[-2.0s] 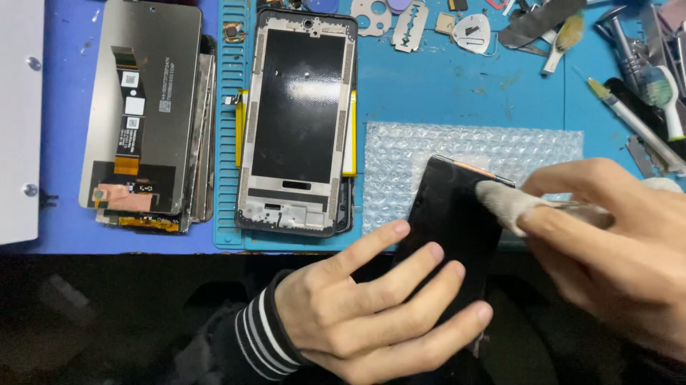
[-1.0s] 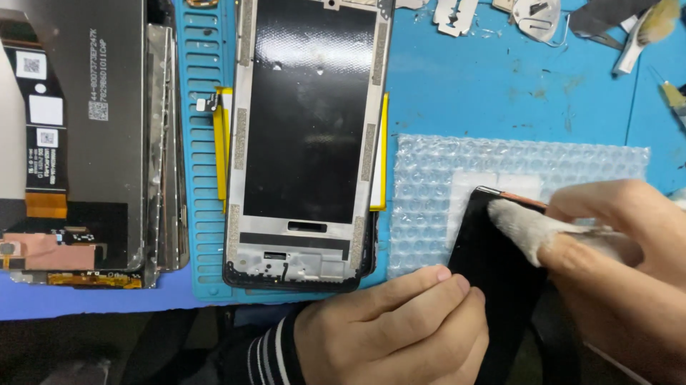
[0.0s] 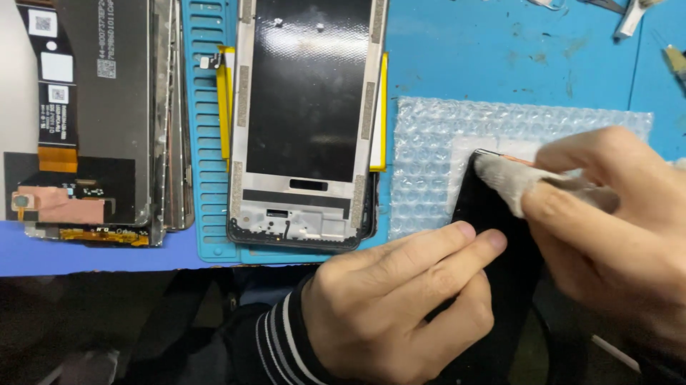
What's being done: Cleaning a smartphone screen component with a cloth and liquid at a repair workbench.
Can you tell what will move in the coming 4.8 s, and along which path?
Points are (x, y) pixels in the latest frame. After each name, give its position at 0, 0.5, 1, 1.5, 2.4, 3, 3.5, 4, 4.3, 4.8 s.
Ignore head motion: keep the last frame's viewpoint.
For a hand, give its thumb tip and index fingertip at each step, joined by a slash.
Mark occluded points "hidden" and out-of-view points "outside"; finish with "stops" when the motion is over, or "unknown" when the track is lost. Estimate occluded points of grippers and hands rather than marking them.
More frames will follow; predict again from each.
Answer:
black smartphone screen panel: (495, 262) (489, 266) (488, 260) (486, 260) (485, 268) (482, 265) stops
left hand: (484, 280)/(481, 287) (478, 287)/(477, 290) (474, 271)/(469, 294) (477, 276)/(471, 293) (475, 276)/(465, 298) (475, 276)/(463, 297) (471, 275)/(464, 295) (474, 275)/(466, 299) (475, 275)/(465, 300) (475, 282)/(467, 297)
right hand: (534, 182)/(534, 196) (528, 182)/(527, 196) (534, 192)/(530, 194) (531, 193)/(511, 191) (534, 204)/(533, 199) (539, 210)/(530, 200) (532, 202)/(518, 190) (537, 214)/(523, 199) (544, 206)/(539, 197) (531, 198)/(521, 190)

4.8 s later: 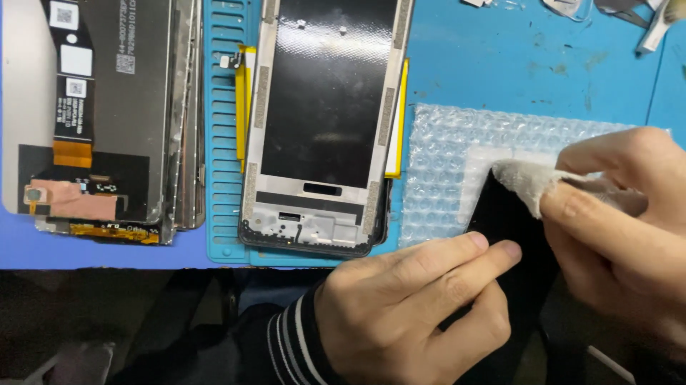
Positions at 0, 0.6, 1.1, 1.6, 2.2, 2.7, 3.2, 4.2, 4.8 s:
grey-white cleaning cloth: (537, 185) (538, 186) (547, 191) (535, 189) (534, 201) (546, 190) (536, 188) (562, 208) (554, 203)
right hand: (550, 201)/(543, 193) (547, 203)/(543, 197) (561, 214)/(557, 208) (544, 203)/(531, 195) (542, 214)/(542, 208) (560, 211)/(556, 197) (546, 208)/(545, 198) (579, 229)/(562, 205) (559, 220)/(558, 209)

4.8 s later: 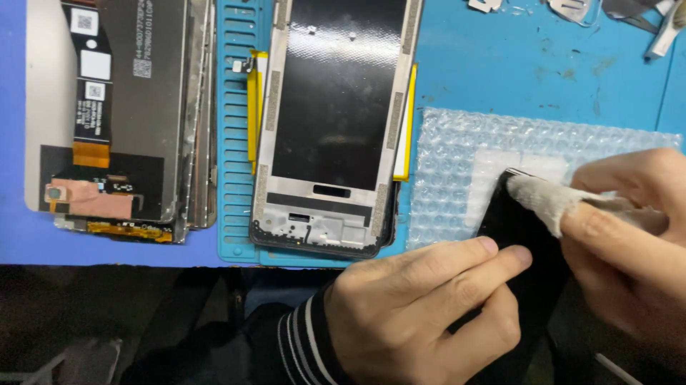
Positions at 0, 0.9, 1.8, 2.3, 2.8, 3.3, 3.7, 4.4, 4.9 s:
black smartphone screen panel: (513, 276) (510, 275) (513, 277) (513, 278) (515, 280) (516, 283) (516, 284) (514, 287) (510, 290)
grey-white cleaning cloth: (554, 203) (552, 196) (555, 196) (571, 209) (558, 212) (554, 206) (559, 215) (555, 211) (543, 202)
left hand: (502, 281)/(496, 304) (502, 280)/(491, 303) (504, 284)/(498, 304) (504, 282)/(496, 303) (509, 289)/(504, 302) (513, 298)/(504, 302) (511, 295)/(502, 304) (506, 299)/(501, 306) (501, 299)/(499, 304)
right hand: (559, 220)/(558, 209) (566, 216)/(564, 202) (568, 214)/(572, 200) (589, 236)/(583, 214) (558, 226)/(550, 215) (561, 224)/(525, 194) (573, 242)/(563, 224) (568, 232)/(561, 222) (552, 223)/(526, 200)

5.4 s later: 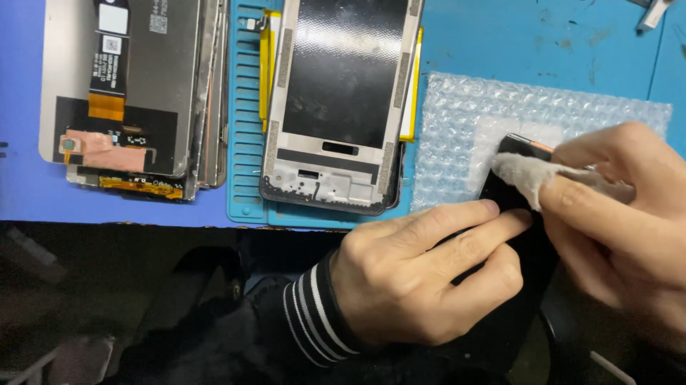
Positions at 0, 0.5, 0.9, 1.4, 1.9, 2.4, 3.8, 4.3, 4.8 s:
black smartphone screen panel: (512, 241) (517, 239) (513, 240) (517, 241) (512, 241) (481, 243) (537, 166) (545, 159) (548, 148)
grey-white cleaning cloth: (536, 176) (541, 186) (536, 177) (536, 179) (533, 188) (631, 241) (595, 258) (542, 299) outside
bubble wrap sheet: (541, 152) (541, 152) (541, 152) (541, 152) (541, 152) (541, 152) (510, 130) (511, 126) (498, 141)
left hand: (507, 248)/(497, 257) (508, 246)/(502, 254) (507, 249)/(501, 257) (507, 252)/(502, 256) (511, 254)/(508, 255) (560, 292)/(566, 284) (608, 313)/(616, 250) (585, 278)/(621, 249) outside/(439, 344)
right hand: (545, 198)/(514, 169) (550, 214)/(511, 175) (542, 201)/(517, 171) (540, 211)/(536, 190) (532, 213)/(513, 184) (617, 278)/(618, 222) (568, 274)/(538, 254) unknown

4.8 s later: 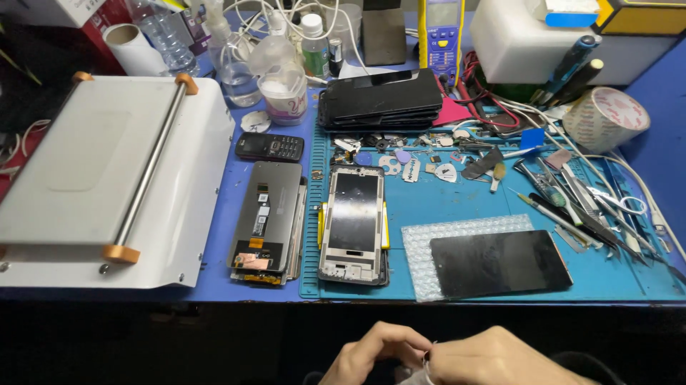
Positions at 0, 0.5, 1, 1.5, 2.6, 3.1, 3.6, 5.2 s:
grey-white cleaning cloth: (416, 374) (341, 362) (293, 375) (245, 376) outside (244, 357) (274, 335) (535, 329)
clear spray bottle: (235, 66) (235, 66) (229, 51) (484, 255) (419, 228) (241, 31) (255, 60) (255, 60)
left hand: (409, 383)/(419, 344) (357, 383)/outside (305, 378)/(309, 371) (231, 331)/(239, 365) (220, 340)/(243, 354) (227, 328)/(246, 342) (245, 334)/(265, 334) (536, 330)/(520, 333)
right hand: (449, 384)/(458, 384) (232, 67)/(230, 17) (226, 35)/(239, 14) (480, 299)/(449, 239) (350, 217)/(348, 200) outside outside (532, 343)/(526, 325)

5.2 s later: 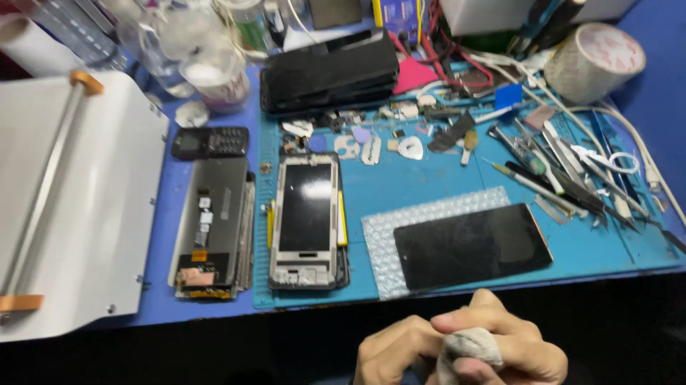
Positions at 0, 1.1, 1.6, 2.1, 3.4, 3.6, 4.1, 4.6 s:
black smartphone screen panel: (472, 247) (488, 258) (476, 261) (463, 262) (466, 265) (465, 267) stops
grey-white cleaning cloth: (467, 355) (651, 269) (646, 259) (612, 233) (531, 201) (535, 204) (523, 204) (520, 209)
bubble wrap sheet: (442, 242) (451, 197) (459, 199) (455, 207) (446, 209) stops
left hand: (463, 363)/(452, 360) (496, 250)/(479, 180) (491, 247)/(464, 172) (471, 247)/(472, 174) (483, 219)/(489, 201) (483, 222)/(490, 203) (484, 225)/(493, 208) (485, 223)/(494, 208)
right hand: (465, 370)/(458, 350) (650, 255)/(630, 233) (625, 249)/(628, 257) (598, 262)/(578, 233) (544, 226)/(518, 206) (554, 237)/(519, 208) (551, 230)/(520, 205) (536, 225)/(531, 205)

